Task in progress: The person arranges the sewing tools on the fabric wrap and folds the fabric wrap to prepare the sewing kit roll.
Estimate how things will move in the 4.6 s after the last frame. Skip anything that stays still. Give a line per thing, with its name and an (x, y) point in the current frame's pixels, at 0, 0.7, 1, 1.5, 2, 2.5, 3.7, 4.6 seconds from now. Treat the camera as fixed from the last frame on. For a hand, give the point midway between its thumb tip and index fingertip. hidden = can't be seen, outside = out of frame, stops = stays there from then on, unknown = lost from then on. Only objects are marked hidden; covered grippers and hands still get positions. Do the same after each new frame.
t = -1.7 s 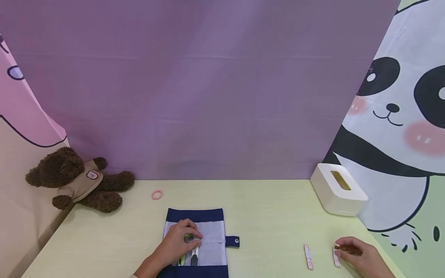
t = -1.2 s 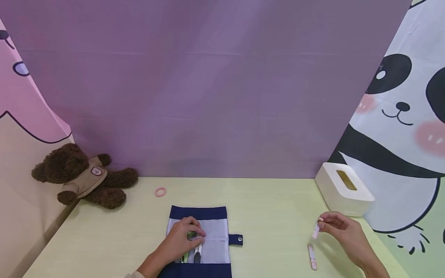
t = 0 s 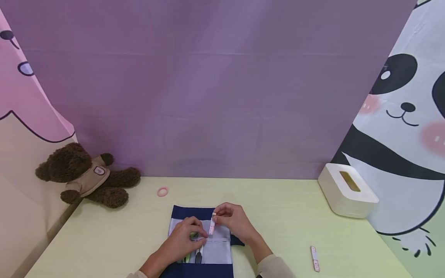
pink and white needle case with tan tip: (212, 224) (212, 226) (211, 227) (211, 229) (209, 235) (209, 238) (210, 243) hidden
left hand: (216, 236) (217, 236) (217, 236) (217, 234) (217, 233) (217, 233) (217, 235) (231, 237)
right hand: (222, 213) (221, 217) (221, 217) (219, 218) (218, 223) (218, 226) (280, 220) (321, 242)

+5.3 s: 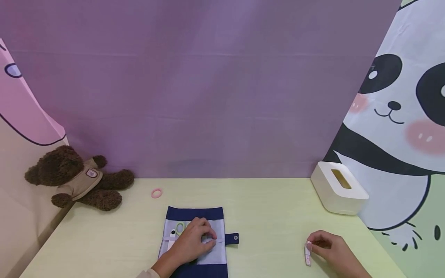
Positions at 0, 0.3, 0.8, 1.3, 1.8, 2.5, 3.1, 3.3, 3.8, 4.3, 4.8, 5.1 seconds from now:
pink and white needle case: (307, 254) (294, 239) (242, 217) (229, 217) (226, 220) (222, 223) (221, 226) (221, 228) (219, 234) (218, 237) (219, 241) (219, 241)
right hand: (311, 239) (300, 227) (251, 206) (238, 206) (235, 209) (231, 212) (230, 215) (229, 216) (228, 220) (227, 223) (227, 227) (226, 227)

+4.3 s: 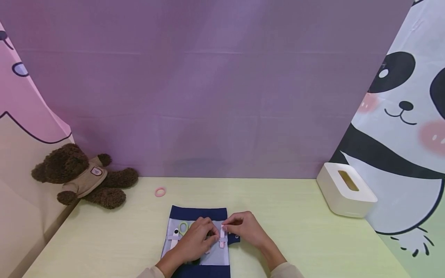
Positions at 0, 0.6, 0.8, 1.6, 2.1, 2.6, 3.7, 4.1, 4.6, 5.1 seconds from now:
pink and white needle case with tan tip: hidden hidden hidden (207, 244) (207, 244) (212, 235) (215, 224) stops
pink and white needle case: (222, 237) (222, 242) (222, 242) (222, 243) (222, 243) (224, 229) (214, 211) stops
navy fabric tool wrap: (197, 243) (197, 243) (197, 243) (197, 243) (196, 244) (202, 239) (215, 238) (214, 238) (214, 239) (214, 232)
left hand: (228, 234) (228, 233) (228, 234) (186, 205) (185, 206) (180, 214) (189, 261) (193, 258) (194, 256) (192, 239)
right hand: (230, 223) (230, 228) (230, 227) (231, 260) (228, 273) (242, 257) (250, 209) (253, 219) (248, 258) (251, 241)

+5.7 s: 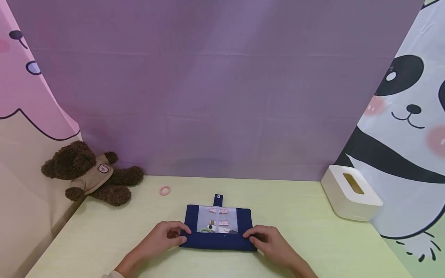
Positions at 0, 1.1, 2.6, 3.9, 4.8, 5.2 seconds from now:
left hand: (199, 232) (201, 239) (202, 212) (214, 222) (217, 219) (218, 218)
right hand: (254, 235) (253, 238) (254, 217) (250, 200) (237, 215) (236, 211)

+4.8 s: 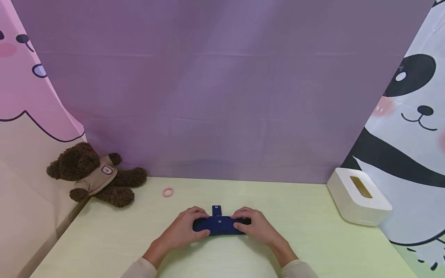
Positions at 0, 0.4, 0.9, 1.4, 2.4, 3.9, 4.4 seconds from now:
right hand: (240, 218) (239, 214) (226, 198) (227, 203) (228, 203) (230, 218) (227, 217)

